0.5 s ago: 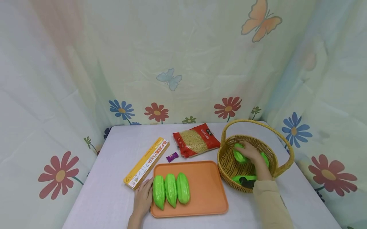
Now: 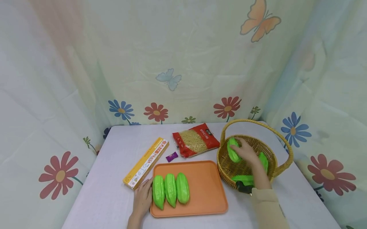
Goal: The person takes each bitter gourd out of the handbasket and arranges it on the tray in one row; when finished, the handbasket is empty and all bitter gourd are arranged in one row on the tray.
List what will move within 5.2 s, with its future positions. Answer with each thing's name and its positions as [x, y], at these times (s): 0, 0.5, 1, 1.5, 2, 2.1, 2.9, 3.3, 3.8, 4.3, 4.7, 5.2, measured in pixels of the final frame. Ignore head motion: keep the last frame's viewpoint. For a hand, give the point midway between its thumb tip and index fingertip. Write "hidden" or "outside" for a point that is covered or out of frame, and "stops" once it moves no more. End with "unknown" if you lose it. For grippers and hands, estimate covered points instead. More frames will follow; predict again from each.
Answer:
green bitter gourd: [234, 150] [230, 153] [218, 162] [206, 173] [197, 182] [195, 184] [194, 187] stops
right hand: [240, 141] [236, 143] [223, 152] [211, 164] [203, 172] [201, 174] [200, 177] [202, 175] [206, 171] [226, 163] [243, 160] [260, 164]

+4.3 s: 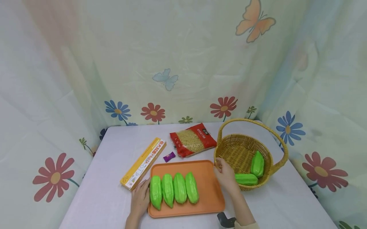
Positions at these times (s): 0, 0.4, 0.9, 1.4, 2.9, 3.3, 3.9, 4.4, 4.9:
green bitter gourd: [245, 179] [245, 179] [245, 179] [240, 178] [233, 172] [232, 165] [228, 161] [215, 166] [203, 177]
right hand: [223, 163] [239, 158] [256, 162] [253, 166] [238, 168] [239, 158] [237, 152] [223, 155] [209, 166]

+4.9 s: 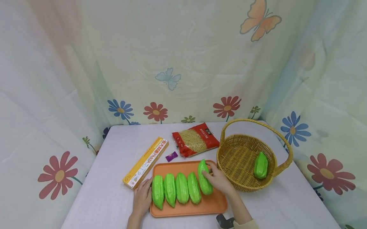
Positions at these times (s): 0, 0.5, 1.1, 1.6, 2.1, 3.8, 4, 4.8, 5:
green bitter gourd: [205, 177] [204, 182] [205, 186] stops
green bitter gourd: [261, 165] [261, 165] [261, 165] [261, 165] [261, 165] hidden hidden [241, 160] [237, 158]
right hand: [211, 167] [211, 170] [212, 175] [215, 170] [230, 154] unknown

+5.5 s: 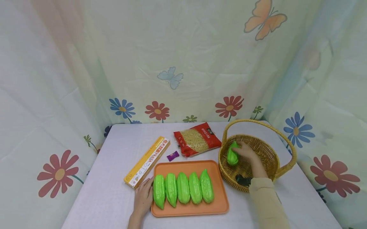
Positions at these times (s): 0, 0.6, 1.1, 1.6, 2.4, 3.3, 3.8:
green bitter gourd: [233, 154] [231, 149] [227, 150] [220, 158] [216, 176] [217, 179] [217, 184]
right hand: [243, 145] [242, 140] [239, 140] [231, 147] [222, 165] [224, 170] [224, 175]

